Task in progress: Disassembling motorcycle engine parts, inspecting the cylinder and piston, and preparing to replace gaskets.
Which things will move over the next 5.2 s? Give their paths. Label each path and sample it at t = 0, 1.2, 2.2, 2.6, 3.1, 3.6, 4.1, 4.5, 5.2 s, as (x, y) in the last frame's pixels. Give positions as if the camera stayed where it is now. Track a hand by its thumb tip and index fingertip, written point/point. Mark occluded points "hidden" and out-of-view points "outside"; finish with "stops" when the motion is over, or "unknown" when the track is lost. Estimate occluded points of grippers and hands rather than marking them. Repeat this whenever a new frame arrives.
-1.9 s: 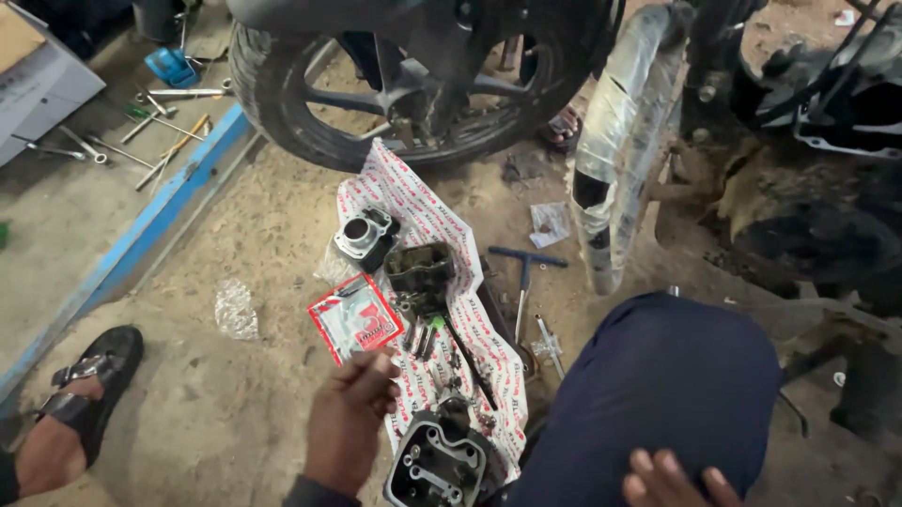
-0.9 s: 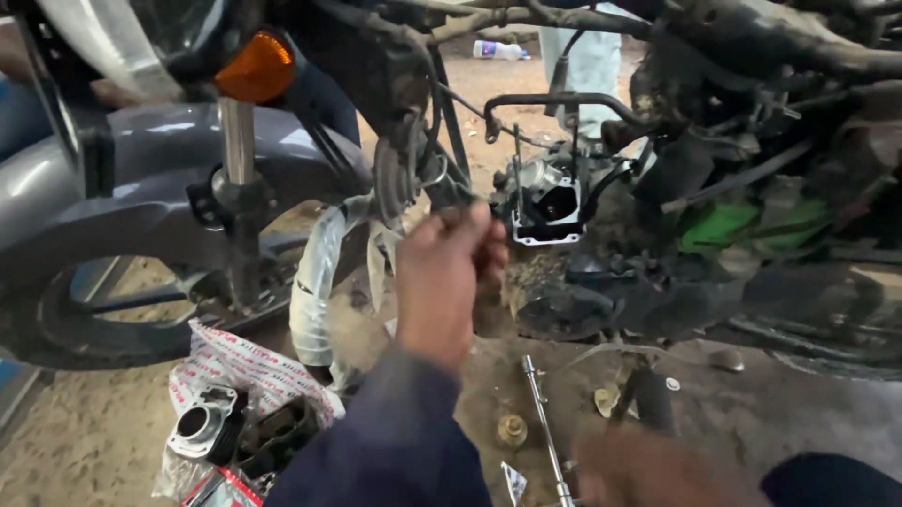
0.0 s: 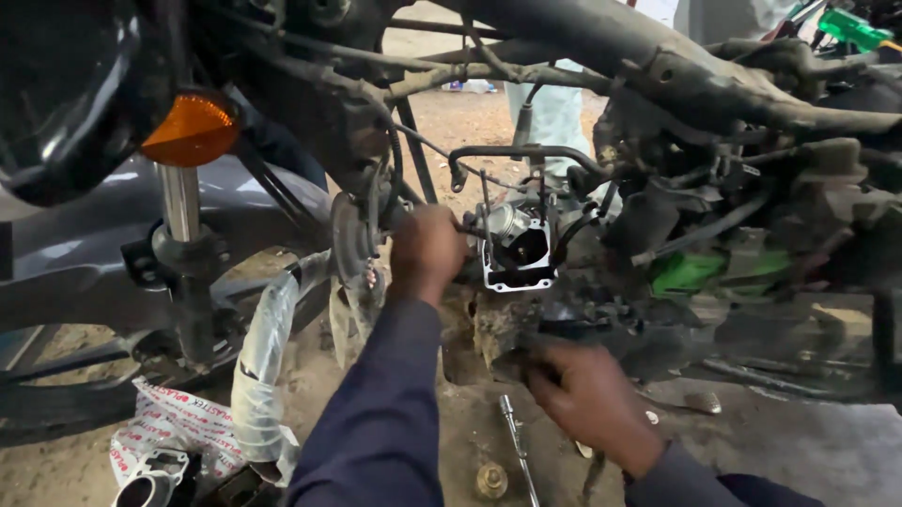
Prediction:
left hand: (460, 240)/(456, 238) (488, 197)/(485, 186) (451, 230)/(448, 249) (456, 216)/(465, 224) (582, 346)/(600, 336) (477, 216)/(472, 208) (489, 217)/(487, 209) (493, 250)/(489, 242) (496, 261)/(492, 260)
right hand: (531, 377)/(528, 363) (505, 224)/(510, 222) (549, 177)/(542, 205) (547, 175)/(542, 214) (551, 179)/(541, 210) (551, 180)/(543, 205) (549, 179)/(539, 207) stops

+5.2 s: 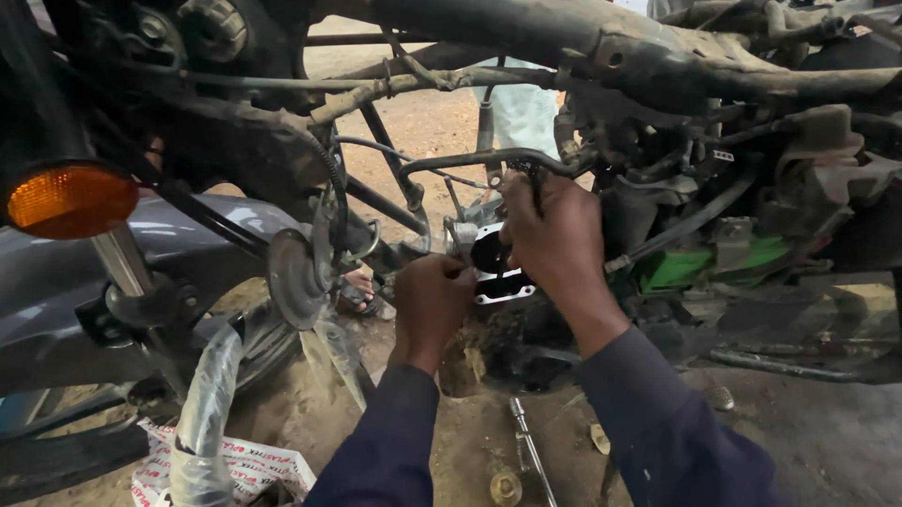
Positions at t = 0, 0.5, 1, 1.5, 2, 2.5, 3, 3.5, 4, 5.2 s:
engine timing chain: (536, 183) (537, 183) (544, 178) (564, 170) (544, 181) stops
left hand: (469, 269)/(466, 267) (475, 270)/(466, 272) (484, 266)/(468, 268) (497, 275)/(483, 272) (476, 273)/(468, 269) (482, 273)/(474, 269) stops
right hand: (505, 176)/(505, 210) (511, 176)/(507, 208) (522, 170)/(519, 209) (547, 169)/(552, 186) (523, 178)/(520, 215) (526, 177)/(519, 203) stops

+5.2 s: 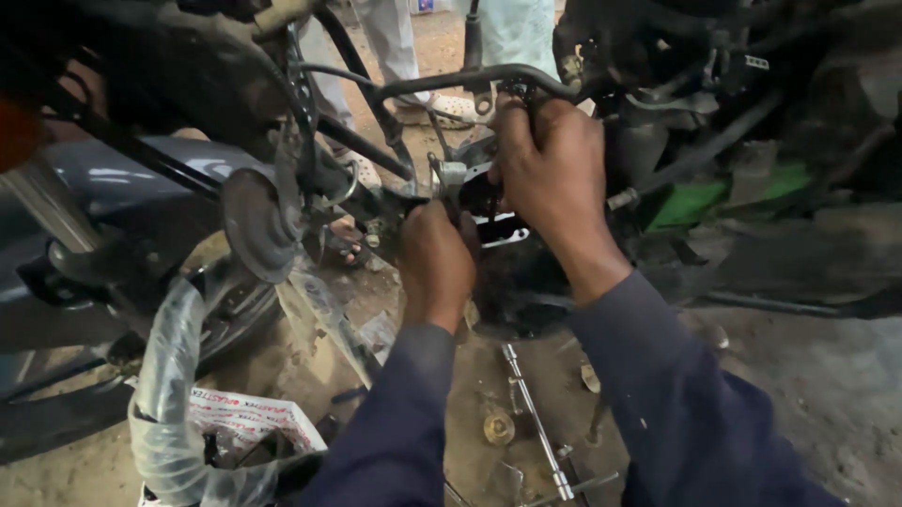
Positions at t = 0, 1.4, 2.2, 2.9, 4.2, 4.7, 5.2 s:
engine timing chain: (527, 101) (515, 96) (477, 108) hidden hidden hidden hidden
left hand: (465, 214)/(453, 218) (455, 211)/(448, 216) (378, 169)/(387, 167) (388, 183)/(399, 167) (388, 217)/(405, 233) (387, 223)/(406, 240) (569, 421)/(629, 406)
right hand: (503, 96)/(496, 134) (490, 98)/(483, 137) (428, 103)/(459, 119) (354, 166)/(366, 143) unknown

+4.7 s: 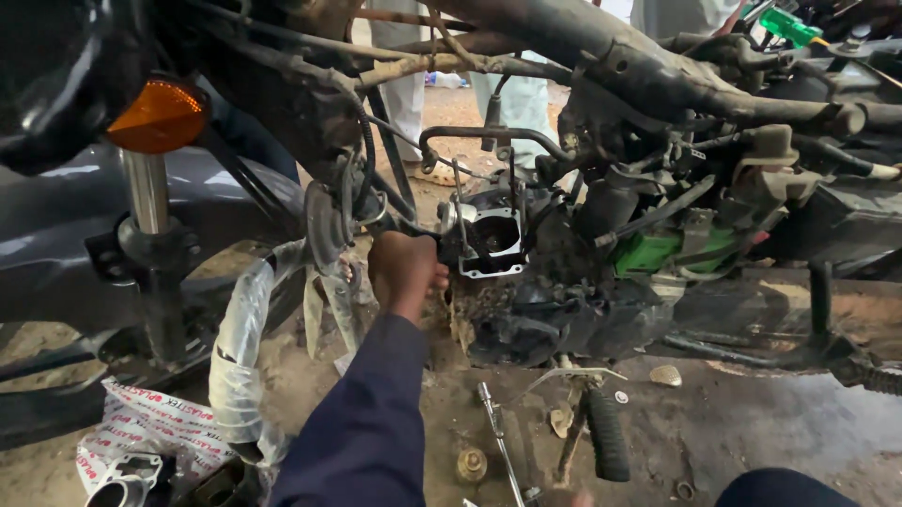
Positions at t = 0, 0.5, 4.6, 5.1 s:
left hand: (421, 245)/(434, 261) (564, 404)/(610, 399) unknown

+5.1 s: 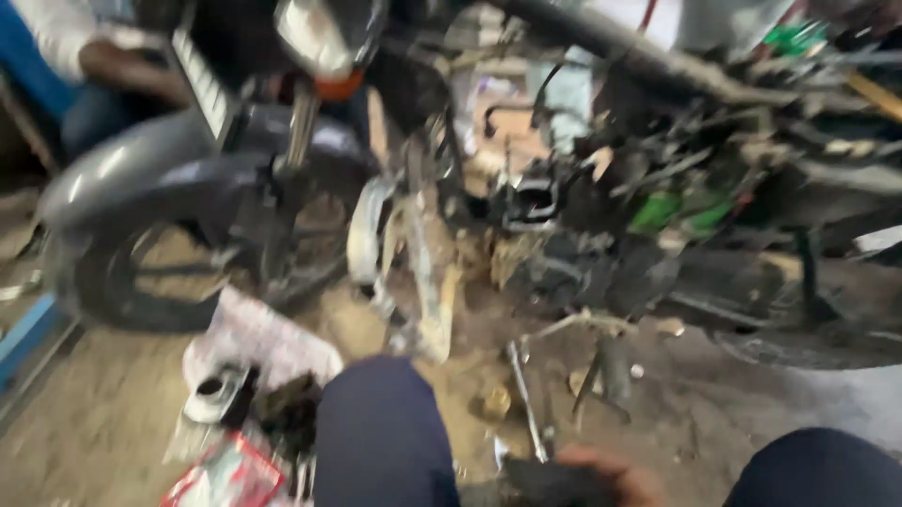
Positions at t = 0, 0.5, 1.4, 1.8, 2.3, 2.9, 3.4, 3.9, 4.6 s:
red gasket packet: (225, 476) (225, 476) (225, 476) (240, 458) (203, 478) (235, 455) (557, 360) (755, 424) (783, 427)
red-handled pliers: hidden hidden hidden hidden (508, 492) outside (639, 447) (873, 393) outside
dark rag: (552, 484) (644, 495) hidden hidden hidden hidden hidden hidden hidden
right hand: (598, 501)/(554, 495) (635, 499)/(615, 506) outside outside/(523, 502) (537, 495)/(544, 462) outside (627, 458)/(620, 472) (781, 444)/(857, 473) (864, 490)/outside

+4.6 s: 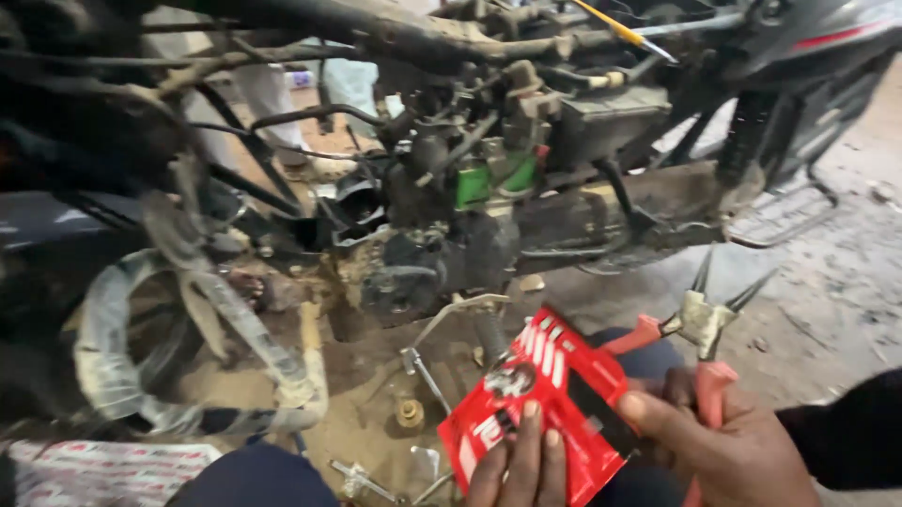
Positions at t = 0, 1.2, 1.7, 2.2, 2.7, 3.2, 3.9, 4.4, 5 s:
red gasket packet: (543, 420) (569, 467) (550, 468) (560, 468) (583, 483) (565, 483) (549, 487) (554, 489) (558, 487)
red-handled pliers: (699, 335) (731, 361) (797, 407) (742, 403) (668, 397) (597, 364) (600, 379) (598, 379) (595, 386)
left hand: (532, 442)/(544, 437) (496, 398)/(521, 423) (473, 391)/(494, 418) (489, 404)/(506, 414) (527, 422)/(534, 438) (523, 427)/(528, 429) (514, 415)/(518, 421) (508, 412)/(506, 416) (508, 408)/(504, 417)
right hand: (655, 408)/(702, 425) (802, 404)/(747, 374) (854, 352)/(829, 361) outside/(900, 385) (673, 406)/(657, 327) (606, 330)/(575, 346) (636, 371)/(581, 386) (615, 380)/(570, 391) (593, 400)/(561, 400)

